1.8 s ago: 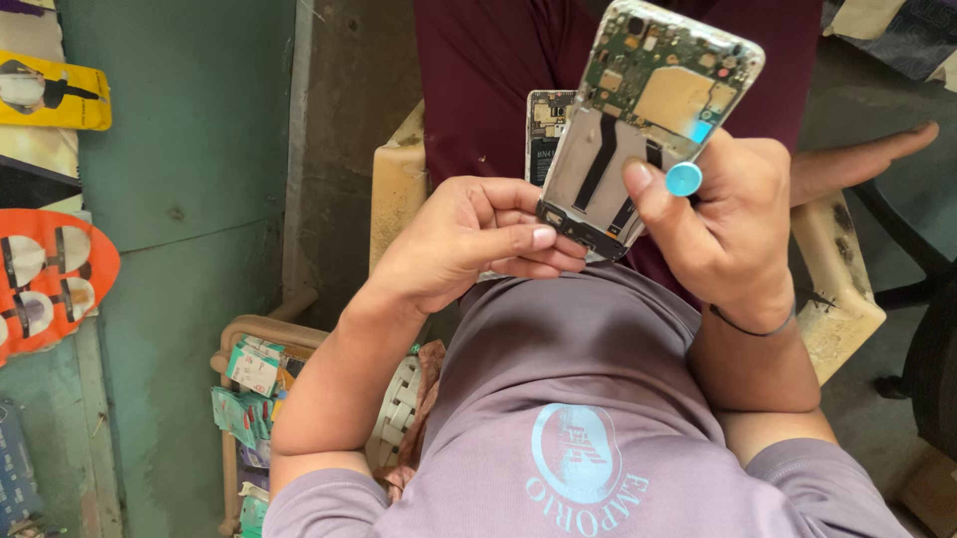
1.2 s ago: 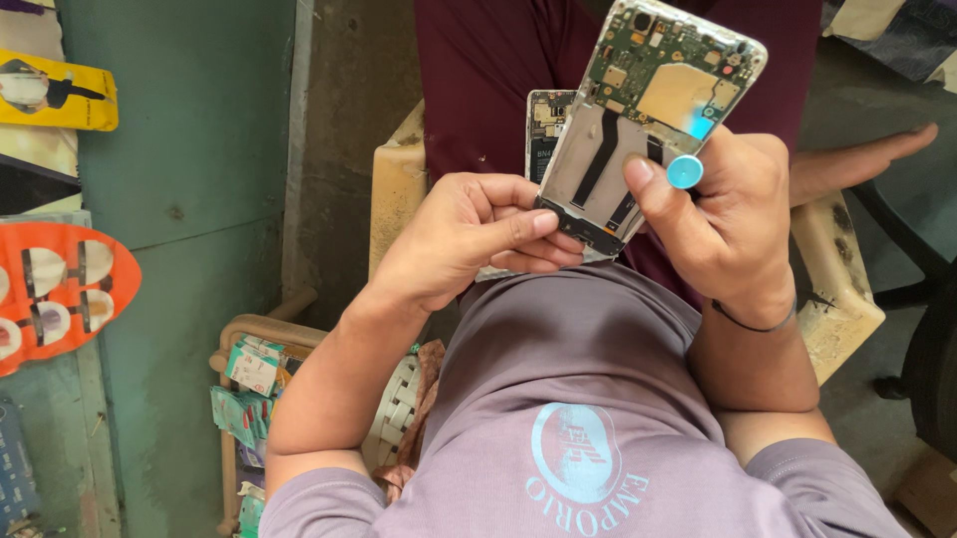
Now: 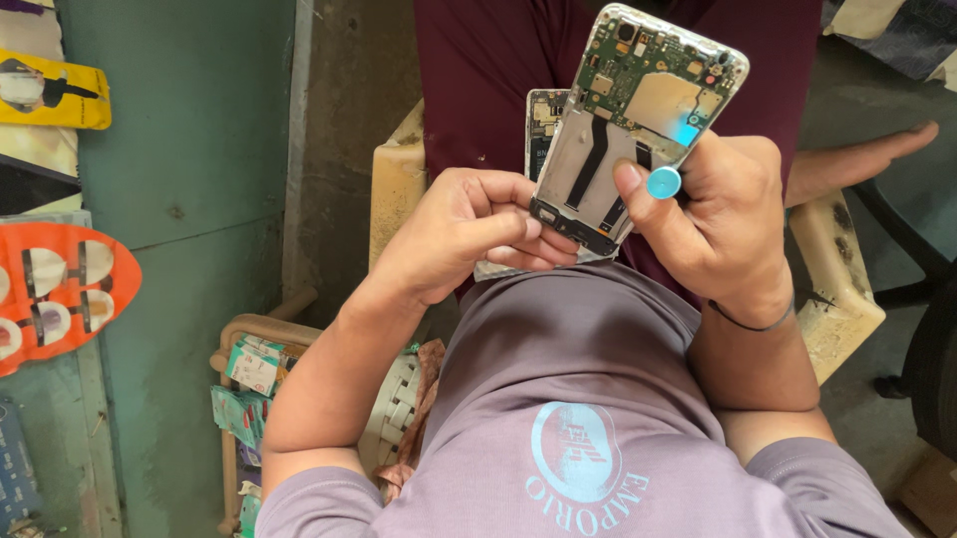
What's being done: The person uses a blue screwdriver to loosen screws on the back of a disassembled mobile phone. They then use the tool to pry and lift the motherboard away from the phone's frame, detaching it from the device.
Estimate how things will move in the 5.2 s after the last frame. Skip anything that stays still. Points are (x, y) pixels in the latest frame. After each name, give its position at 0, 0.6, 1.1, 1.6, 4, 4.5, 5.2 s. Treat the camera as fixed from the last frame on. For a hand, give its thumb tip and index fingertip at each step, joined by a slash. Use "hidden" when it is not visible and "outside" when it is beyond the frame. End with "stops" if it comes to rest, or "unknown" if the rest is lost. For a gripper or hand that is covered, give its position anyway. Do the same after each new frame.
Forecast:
opened phone with green motherboard: (636, 129) (629, 133) (629, 134) (629, 132) outside outside (730, 28)
blue screwdriver: (664, 182) (653, 193) (650, 193) (650, 190) outside outside (829, 22)
right hand: (623, 163)/(623, 148) (616, 171)/(620, 159) (618, 173)/(622, 161) (616, 169)/(621, 158) outside outside (758, 54)/(731, 4)

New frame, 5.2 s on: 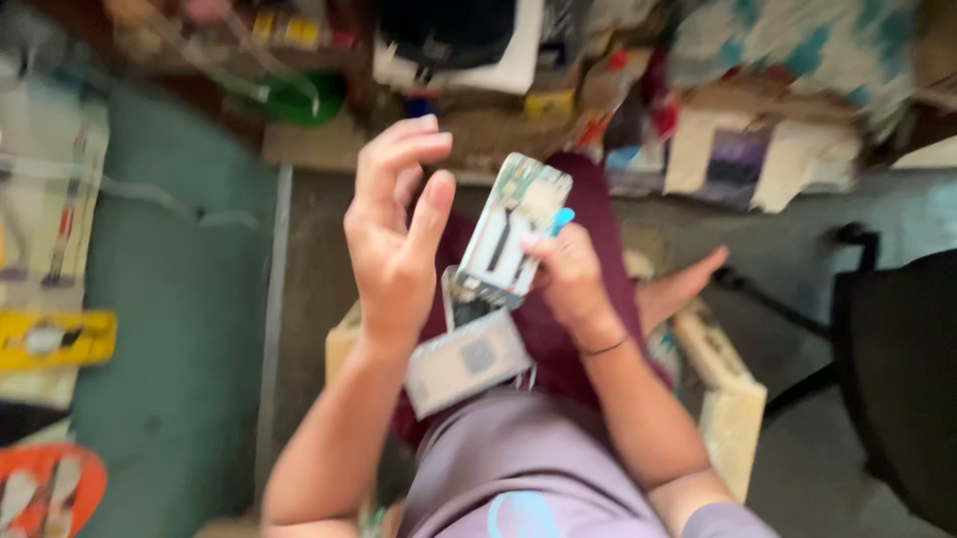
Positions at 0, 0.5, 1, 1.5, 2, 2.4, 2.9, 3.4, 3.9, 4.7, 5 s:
opened phone with green motherboard: (511, 232) (430, 351) (414, 356) (417, 368) (414, 380) (407, 394) (424, 402) (435, 408) (437, 405) (378, 364) (378, 367)
blue screwdriver: (561, 221) (482, 332) (481, 331) (486, 345) (488, 360) (533, 283) (504, 364) (502, 419) (492, 422) (408, 349) (415, 336)
left hand: (450, 185)/(443, 152) (402, 372)/(409, 332) (409, 377)/(401, 347) (413, 391)/(403, 358) (403, 390)/(396, 350) (403, 399)/(401, 357) (417, 408)/(420, 365) (432, 414)/(429, 381) (435, 409)/(431, 374) (373, 358)/(378, 327) (370, 362)/(377, 328)
right hand: (529, 243)/(510, 219) (454, 353)/(437, 348) (439, 347)/(456, 351) (446, 355)/(457, 359) (446, 370)/(457, 368) (557, 274)/(514, 290) (508, 398)/(494, 361) (448, 364)/(435, 358) (460, 362)/(439, 353) (394, 324)/(373, 307) (387, 318)/(372, 309)

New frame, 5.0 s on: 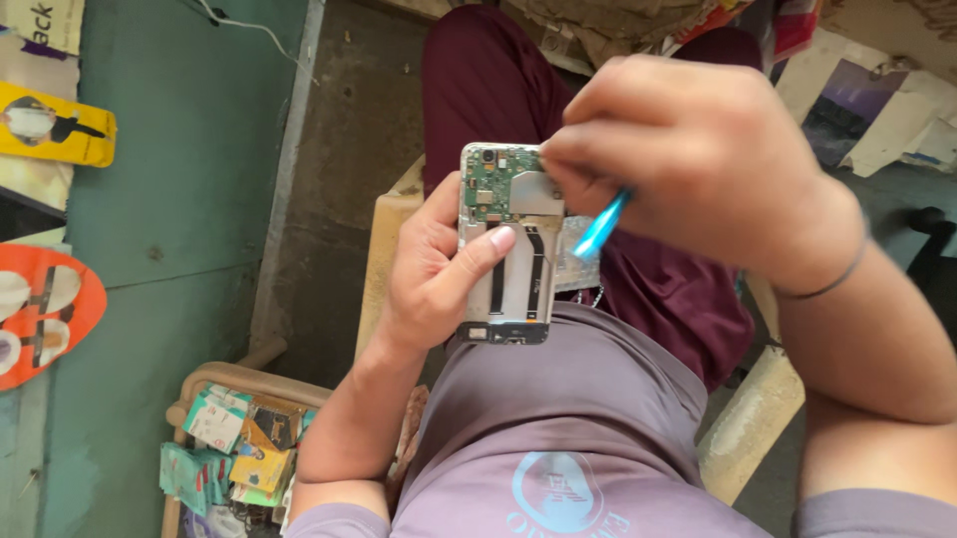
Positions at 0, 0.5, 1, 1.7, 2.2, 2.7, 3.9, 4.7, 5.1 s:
opened phone with green motherboard: (510, 242) (519, 257) (529, 265) (542, 271) (550, 271) (556, 275) (537, 245) stops
blue screwdriver: (616, 209) (663, 40) (621, 90) (586, 88) (582, 87) (582, 95) (698, 214) (689, 194) (684, 183)
left hand: (503, 233)/(516, 190) (506, 251)/(523, 201) (520, 260)/(534, 219) (531, 268)/(526, 204) (539, 272)/(499, 190) (544, 277)/(507, 202) (536, 262)/(494, 210) stops
right hand: (571, 175)/(566, 155) outside/(661, 57) (563, 129)/(570, 112) (574, 98)/(570, 104) (585, 86)/(575, 102) (579, 90)/(572, 119) (750, 212)/(677, 244) (742, 176)/(677, 224) (737, 158)/(674, 210)

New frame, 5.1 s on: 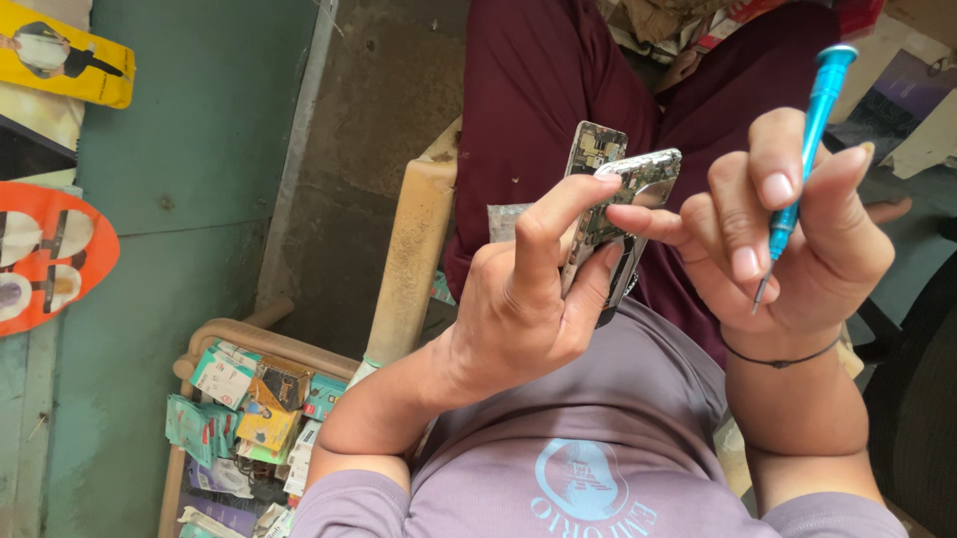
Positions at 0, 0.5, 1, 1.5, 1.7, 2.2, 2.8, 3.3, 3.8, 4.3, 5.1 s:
opened phone with green motherboard: (621, 232) (623, 234) (628, 239) (643, 261) (645, 266) (654, 273) (657, 275) (655, 271) (661, 275) stops
blue screwdriver: (801, 172) (786, 159) (787, 155) (840, 183) (836, 154) (834, 140) (786, 119) (849, 157) (835, 148) (782, 119) (781, 118)
left hand: (611, 245)/(583, 189) (615, 245)/(588, 185) (619, 248)/(594, 184) (631, 271)/(609, 196) (635, 276)/(614, 199) (644, 284)/(632, 209) (641, 289)/(632, 213) (642, 285)/(634, 208) (645, 287)/(636, 215) (647, 289)/(633, 204) (648, 287)/(637, 206)
right hand: (871, 147)/(787, 203) (852, 123)/(780, 181) (862, 138)/(785, 187) (714, 227)/(742, 179) (712, 228)/(732, 174) (734, 217)/(737, 170) (724, 197)/(715, 180) (730, 228)/(739, 178) (718, 223)/(733, 184) (715, 188)/(715, 172) (707, 191)/(712, 168)

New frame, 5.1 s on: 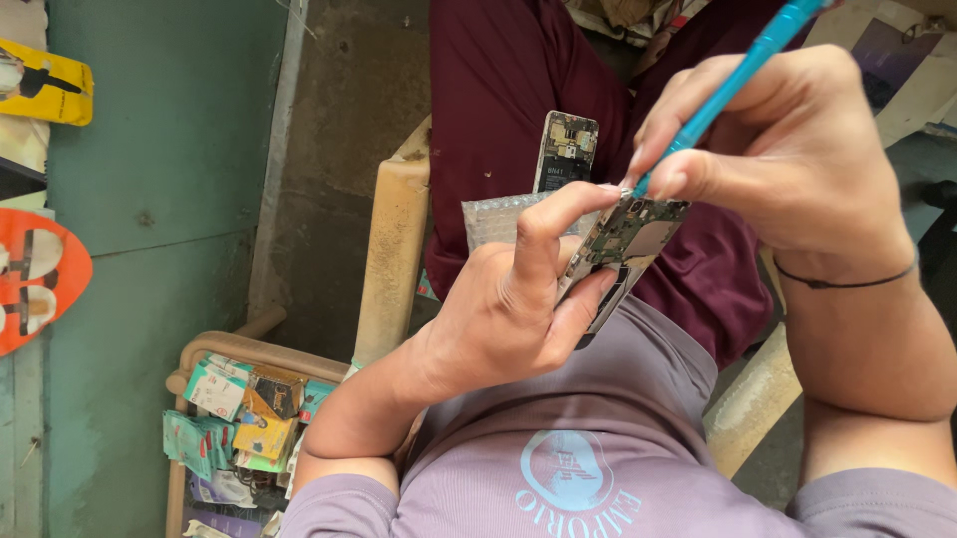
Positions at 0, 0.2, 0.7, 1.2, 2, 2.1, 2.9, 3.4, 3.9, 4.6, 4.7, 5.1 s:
opened phone with green motherboard: (618, 262) (617, 262) (618, 268) (624, 264) (614, 261) (619, 264) (634, 279) (646, 288) (649, 288) (652, 295) stops
blue screwdriver: (718, 99) (708, 97) (785, 85) (889, 206) (881, 284) (893, 270) (929, 280) (905, 175) (880, 135) (747, 101) (737, 97) (719, 98)
left hand: (608, 276)/(583, 196) (606, 275)/(588, 189) (601, 279)/(579, 179) (605, 273)/(578, 173) (599, 269)/(564, 171) (602, 273)/(568, 175) (612, 292)/(593, 196) (623, 298)/(613, 211) (627, 297)/(623, 217) (629, 303)/(628, 228) (630, 303)/(631, 229) (632, 304)/(636, 236)
right hand: (652, 177)/(658, 152) (654, 169)/(654, 140) (831, 75)/(762, 103) outside/(888, 148) (825, 292)/(830, 238) (855, 277)/(848, 223) (896, 312)/(837, 213) (859, 216)/(757, 183) (860, 179)/(747, 175) (758, 90)/(704, 157) (749, 86)/(699, 159) (730, 76)/(689, 155)

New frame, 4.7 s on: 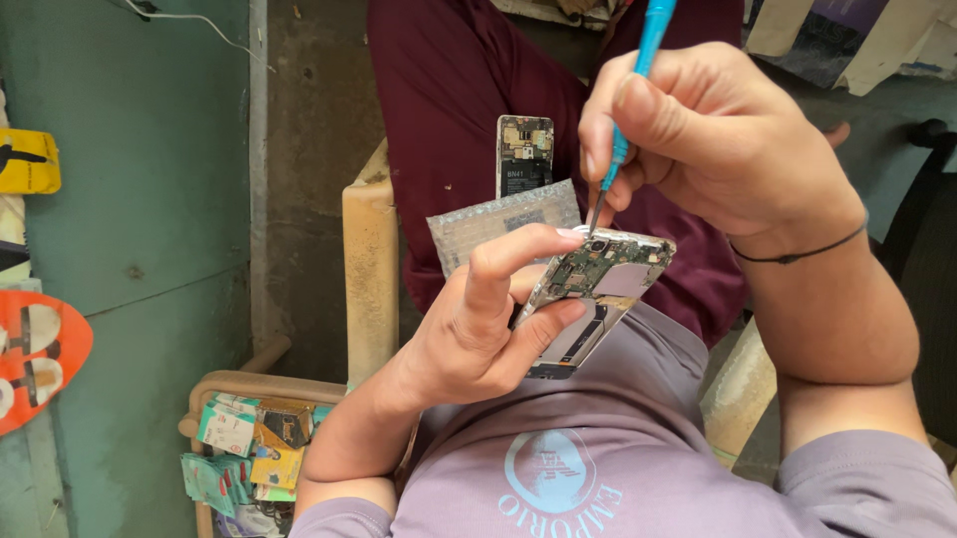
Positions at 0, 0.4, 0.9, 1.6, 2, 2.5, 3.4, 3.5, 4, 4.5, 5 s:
opened phone with green motherboard: (589, 300) (590, 300) (588, 298) (567, 281) (563, 277) (576, 270) (572, 271) (569, 270) (567, 268) (573, 249) (577, 260)
blue screwdriver: (632, 99) (617, 100) (597, 102) (844, 148) (753, 309) (678, 318) (686, 291) (687, 292) (672, 304) (659, 301) (674, 303)
left hand: (574, 309)/(552, 241) (575, 309)/(558, 247) (571, 302)/(556, 234) (551, 287)/(513, 201) (551, 278)/(508, 188) (571, 280)/(526, 208) (568, 276)/(522, 201) (564, 273)/(517, 197) (561, 274)/(512, 201) (572, 268)/(540, 224) (573, 276)/(529, 213)
right hand: (637, 88)/(612, 161) (621, 80)/(603, 158) (599, 74)/(583, 145) (820, 183)/(762, 166) (671, 271)/(687, 268) (612, 275)/(623, 276) (597, 268)/(650, 263) (601, 265)/(657, 257) (595, 270)/(640, 272) (603, 262)/(628, 259) (609, 277)/(637, 269)

